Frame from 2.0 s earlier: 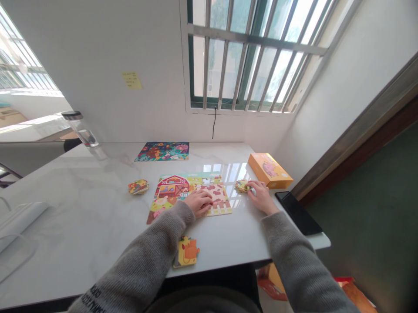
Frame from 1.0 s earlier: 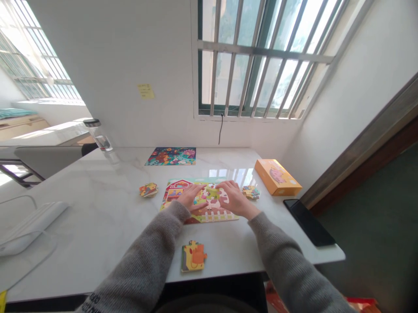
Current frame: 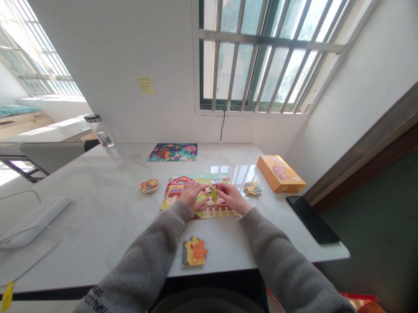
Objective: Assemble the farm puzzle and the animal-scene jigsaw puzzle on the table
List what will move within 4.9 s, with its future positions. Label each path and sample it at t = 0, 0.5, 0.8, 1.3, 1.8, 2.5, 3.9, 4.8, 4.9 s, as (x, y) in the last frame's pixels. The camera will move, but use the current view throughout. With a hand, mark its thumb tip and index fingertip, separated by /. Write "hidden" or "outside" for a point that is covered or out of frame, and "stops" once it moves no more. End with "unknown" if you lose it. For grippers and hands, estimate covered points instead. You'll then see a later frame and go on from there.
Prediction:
yellow-green farm puzzle piece: (211, 193) (211, 190) (210, 190) (207, 190) (208, 193) (215, 184) hidden hidden hidden
left hand: (206, 197)/(210, 188) (207, 200)/(209, 188) (204, 193)/(206, 188) (208, 197)/(205, 187) (207, 199)/(207, 188) (203, 201)/(204, 193) (190, 210)/(192, 195) (182, 213)/(184, 198) (184, 212)/(185, 197)
right hand: (215, 191)/(212, 188) (215, 191)/(215, 185) (215, 193)/(213, 184) (213, 191)/(215, 191) (215, 197)/(211, 192) (220, 185)/(215, 183) (214, 200)/(211, 188) (214, 215)/(208, 201) (215, 214)/(209, 202)

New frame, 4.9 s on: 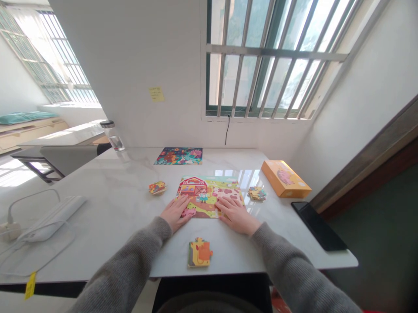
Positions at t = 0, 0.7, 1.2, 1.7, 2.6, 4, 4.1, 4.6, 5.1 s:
farm puzzle: (209, 197) (212, 197) (212, 197) (215, 194) (226, 184) (228, 170) (227, 169) (225, 161) (224, 156)
pile of yellow and blue puzzle pieces: (257, 194) (254, 192) (266, 199) (272, 200) stops
left hand: (189, 214)/(191, 200) (191, 213)/(192, 198) (191, 213)/(192, 199) (197, 210)/(198, 196) (210, 195)/(210, 187) (213, 193)/(214, 186) (213, 191)/(214, 184) (214, 183)/(214, 176) (213, 176)/(212, 170)
right hand: (219, 217)/(214, 205) (248, 194)/(247, 192) (261, 200)/(257, 195) (230, 213)/(225, 207) (238, 199)/(233, 195) (233, 190)/(235, 187) (233, 188)/(235, 185) (230, 178)/(232, 174) (229, 172)/(230, 168)

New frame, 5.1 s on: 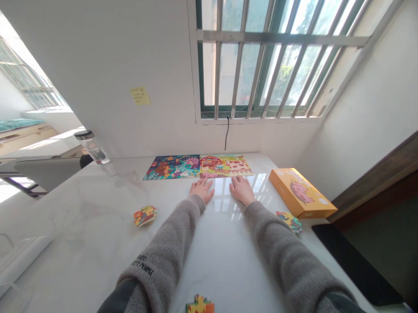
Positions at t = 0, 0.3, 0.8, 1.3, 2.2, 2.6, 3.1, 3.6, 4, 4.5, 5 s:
orange and yellow puzzle piece: (201, 306) (201, 306) (201, 306) (201, 306) (201, 306) (205, 310) (211, 251) (208, 228) (208, 220) (230, 214) (228, 215)
left hand: (213, 190)/(212, 182) (213, 188)/(212, 180) (210, 189)/(206, 181) (207, 189)/(204, 181) (193, 235)/(198, 229) outside/(212, 275) (206, 270)/(211, 242) (210, 242)/(206, 221) (210, 230)/(204, 215) (211, 243)/(209, 222) (210, 242)/(209, 223)
right hand: (232, 184)/(232, 178) (231, 182)/(231, 176) (229, 192)/(228, 184) (228, 201)/(226, 192) (228, 214)/(224, 204) (228, 215)/(224, 205) (228, 215)/(224, 205) (223, 217)/(217, 207) (215, 216)/(211, 207) (232, 205)/(227, 205) (232, 207)/(229, 205)

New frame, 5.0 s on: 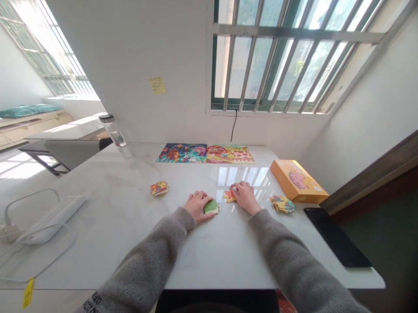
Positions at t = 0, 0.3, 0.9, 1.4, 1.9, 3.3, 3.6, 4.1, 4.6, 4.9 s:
light green puzzle piece: (210, 206) (210, 205) (194, 194) (199, 192) (201, 191) (211, 190) (224, 182) (229, 181) stops
olive green and cream puzzle piece: hidden hidden (211, 208) (212, 208) (212, 208) (211, 208) (211, 208) (211, 208) (213, 206) (214, 199)
left hand: (213, 215)/(213, 200) (213, 214)/(213, 199) (197, 199)/(197, 189) (197, 198)/(199, 187) (205, 195)/(203, 190) (210, 212)/(208, 202) (209, 217)/(210, 203) (209, 216)/(210, 204) (210, 213)/(210, 206) (209, 203)/(209, 198)
right hand: (233, 189)/(231, 187) (229, 190)/(223, 188) (210, 217)/(205, 199) (210, 217)/(206, 199) (230, 192)/(227, 188) (215, 201)/(209, 198) (226, 190)/(222, 188) (225, 193)/(221, 188) (217, 201)/(212, 197) (218, 196)/(215, 191)

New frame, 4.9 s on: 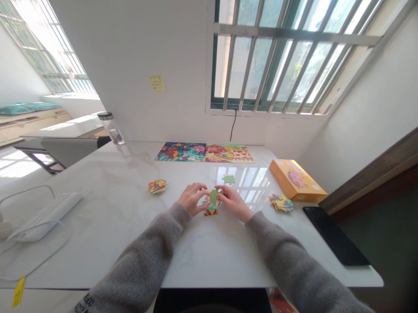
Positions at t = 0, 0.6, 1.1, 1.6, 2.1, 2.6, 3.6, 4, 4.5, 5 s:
orange and yellow puzzle piece: (229, 196) (229, 196) (229, 196) (229, 196) hidden hidden (230, 202) (232, 203) (243, 204) (240, 208)
olive green and cream puzzle piece: (213, 197) (207, 191) (198, 188) (199, 186) (198, 181) (196, 178) stops
teal and orange puzzle piece: (210, 210) (210, 210) (209, 208) (199, 210) (198, 209) (197, 208) (195, 204) (193, 204) (192, 207) (189, 211)
left hand: (208, 201)/(208, 196) (203, 197)/(203, 188) (195, 193)/(196, 187) (196, 189)/(197, 184) (196, 184)/(197, 179) (210, 208)/(209, 192) (200, 196)/(200, 187) (191, 211)/(198, 199) (190, 213)/(197, 201) (186, 218)/(193, 206)
right hand: (217, 194)/(214, 189) (218, 195)/(216, 188) (209, 212)/(209, 201) (203, 207)/(202, 197) (219, 189)/(222, 179) (223, 193)/(227, 182) (228, 188)/(227, 181) (231, 205)/(228, 200) (238, 207)/(236, 198) (235, 211)/(233, 198)

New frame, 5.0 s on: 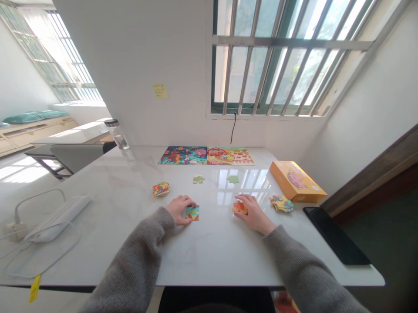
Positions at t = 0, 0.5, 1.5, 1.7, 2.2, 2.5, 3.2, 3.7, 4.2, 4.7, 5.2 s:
orange and yellow puzzle piece: (240, 209) (242, 211) (241, 212) (241, 212) (241, 212) (241, 212) (241, 212) (241, 212) (242, 210) (228, 223) (215, 222)
red, yellow and blue puzzle piece: (161, 188) (161, 188) (162, 187) (161, 187) (199, 194) (214, 197) (218, 203) (213, 203) stops
left hand: (189, 219)/(195, 207) (188, 219)/(195, 208) (156, 194)/(156, 191) (157, 192)/(155, 191) (194, 200)/(191, 197) (211, 205)/(207, 199) (214, 212)/(216, 202) (213, 213)/(212, 203) (213, 217)/(210, 208) (208, 215)/(211, 206) (207, 212)/(212, 206)
right hand: (236, 213)/(234, 199) (246, 217)/(241, 208) (245, 207)/(240, 198) (247, 206)/(242, 196) (232, 210)/(225, 204) (223, 202)/(220, 191) (225, 203)/(222, 200) (248, 190)/(244, 187) (242, 218)/(241, 205) (233, 231)/(227, 216) (220, 231)/(211, 215)

